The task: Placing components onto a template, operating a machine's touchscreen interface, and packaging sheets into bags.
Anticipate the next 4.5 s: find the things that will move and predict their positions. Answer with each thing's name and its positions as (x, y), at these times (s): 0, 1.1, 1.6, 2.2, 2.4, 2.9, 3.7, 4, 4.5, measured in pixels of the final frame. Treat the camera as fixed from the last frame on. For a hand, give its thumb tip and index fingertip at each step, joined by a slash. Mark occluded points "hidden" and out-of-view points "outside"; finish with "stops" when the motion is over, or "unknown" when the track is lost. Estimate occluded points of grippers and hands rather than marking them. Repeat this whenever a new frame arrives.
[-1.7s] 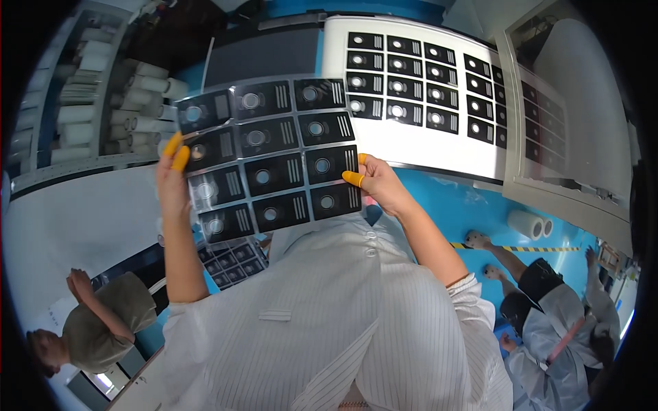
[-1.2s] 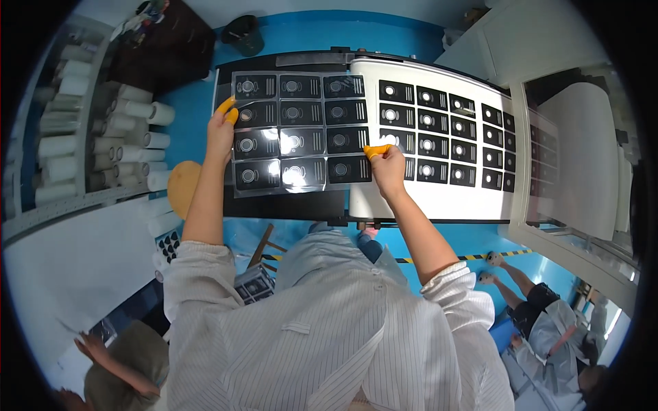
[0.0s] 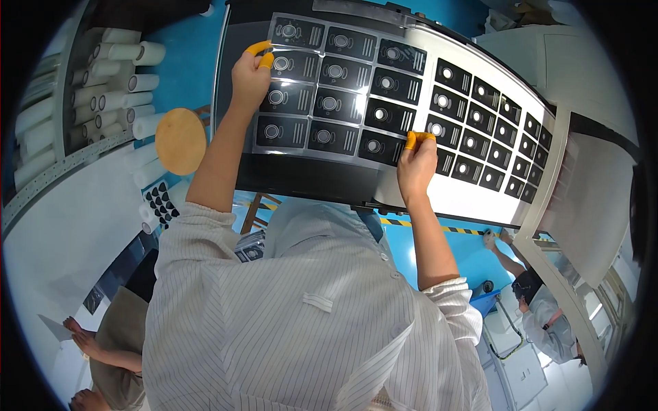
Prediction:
clear plastic film: (337, 90) (335, 94) (341, 98) (342, 97) (346, 96) (355, 89) (330, 89) (333, 84) (323, 81)
left hand: (264, 65)/(265, 60) (290, 63)/(280, 55) (376, 97)/(363, 85) (378, 97)/(364, 86) (373, 101)/(366, 87) (372, 87)/(372, 83) (287, 111)/(305, 99) (362, 140)/(362, 125) (319, 132)/(327, 127)
right hand: (412, 143)/(418, 139) (410, 121)/(426, 120) (428, 57)/(431, 48) (414, 63)/(413, 56) (389, 83)/(392, 74) (420, 93)/(419, 76) (407, 95)/(415, 68) (405, 116)/(411, 91) (410, 126)/(419, 120)

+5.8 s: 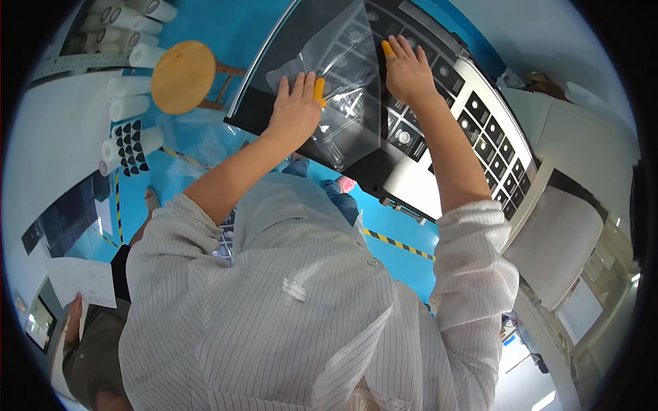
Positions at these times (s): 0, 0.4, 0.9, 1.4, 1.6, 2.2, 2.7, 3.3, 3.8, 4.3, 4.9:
clear plastic film: (335, 87) (313, 94) (281, 101) (189, 138) (202, 137) stops
sheet of black printed panels: hidden hidden hidden hidden hidden hidden (218, 234) (216, 231) (214, 246) (251, 315) (331, 327)
left hand: (312, 108)/(306, 101) (278, 137)/(276, 126) (232, 164)/(228, 156) (171, 165)/(163, 172) (193, 159)/(186, 166) (279, 215)/(270, 206) (269, 230)/(259, 225) (258, 223)/(247, 220) (251, 238)/(246, 237) (287, 297)/(277, 293) (262, 233)/(277, 221)
right hand: (391, 71)/(390, 48) (383, 75)/(387, 49) (368, 88)/(384, 52) (375, 88)/(389, 47) (379, 82)/(387, 40) (369, 111)/(371, 86) (435, 230)/(445, 214) (407, 250)/(405, 234) (343, 264)/(335, 247) (264, 268)/(256, 251) (406, 324)/(409, 292)

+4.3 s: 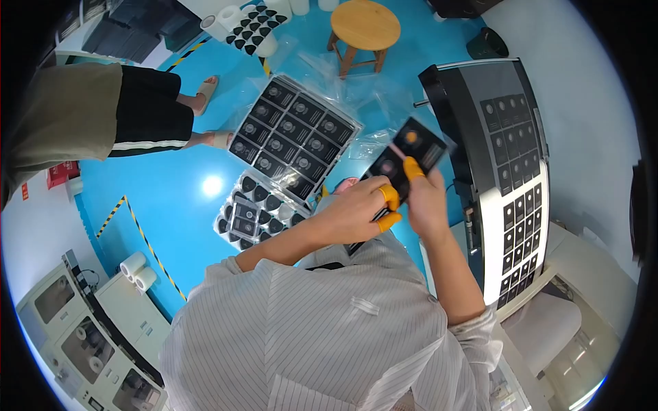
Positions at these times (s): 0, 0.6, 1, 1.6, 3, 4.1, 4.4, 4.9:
sheet of black printed panels: (389, 180) (506, 222) (556, 287) (543, 332) (520, 287) (515, 316) (515, 304) (459, 195)
left hand: (389, 215)/(389, 200) (438, 134)/(447, 139) (535, 151)/(546, 139) (567, 268)/(585, 251) (549, 144)/(554, 145) (539, 200)/(550, 190) (517, 203)/(538, 188) (439, 126)/(441, 111)
right hand: (409, 162)/(404, 147) (533, 263)/(537, 236) (539, 325)/(547, 310) (526, 360)/(535, 351) (505, 344)/(517, 344) (490, 343)/(502, 330) (489, 335)/(501, 317) (481, 260)/(489, 253)

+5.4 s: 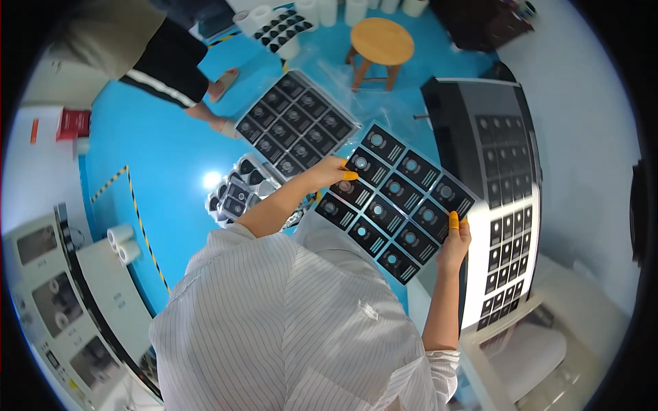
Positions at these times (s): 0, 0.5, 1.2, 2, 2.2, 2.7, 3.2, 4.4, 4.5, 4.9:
sheet of black printed panels: (394, 203) (306, 130) (286, 128) hidden hidden hidden hidden hidden hidden hidden
left hand: (356, 172)/(350, 173) (279, 110)/(275, 109) (278, 114)/(268, 102) (378, 215)/(381, 209) (391, 247)/(394, 242) (375, 247)/(381, 248) (373, 242)/(375, 237) (423, 317)/(421, 312) (427, 320)/(425, 315) (432, 321)/(430, 317)
right hand: (451, 220)/(451, 210) (363, 153)/(360, 147) (400, 266)/(401, 262) (353, 311)/(354, 307) (349, 320)/(348, 317) (337, 324)/(333, 321) (350, 322)/(348, 320) unknown

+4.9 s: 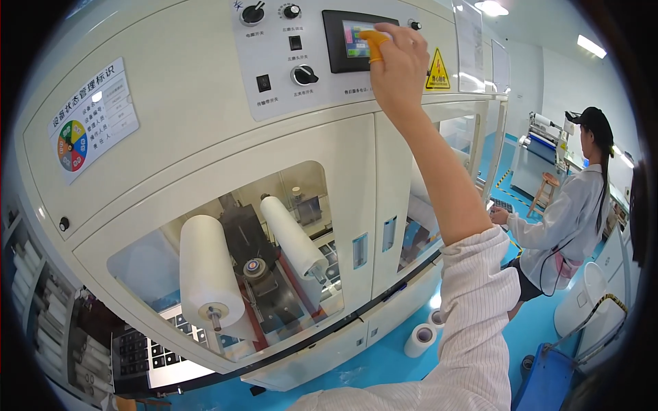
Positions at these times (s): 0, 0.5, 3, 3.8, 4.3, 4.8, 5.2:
left hand: (277, 375)/(276, 378) (272, 372)/(271, 374) outside outside outside outside outside
right hand: (382, 48)/(374, 40) (400, 40)/(390, 35) unknown

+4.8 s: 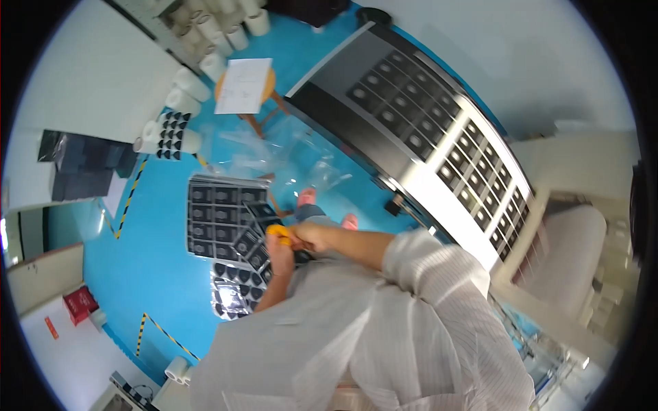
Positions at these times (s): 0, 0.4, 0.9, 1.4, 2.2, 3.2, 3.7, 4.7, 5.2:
sheet of black printed panels: (267, 242) (248, 219) (257, 227) (291, 95) (354, 78) (326, 41) (327, 43) (330, 47) (325, 43)
left hand: (291, 238)/(295, 235) (274, 222)/(273, 218) (232, 227)/(227, 217) (284, 128)/(296, 121) (302, 46)/(303, 42) (289, 20)/(295, 17) (292, 24)/(297, 22) (301, 39)/(296, 34) (344, 68)/(343, 60)
right hand: (285, 229)/(282, 236) (260, 216)/(266, 228) (244, 213)/(248, 205) (284, 114)/(274, 67) (387, 137)/(387, 132) (369, 80)/(374, 82) (370, 82)/(374, 85) (370, 75)/(380, 75) (385, 60)/(396, 61)

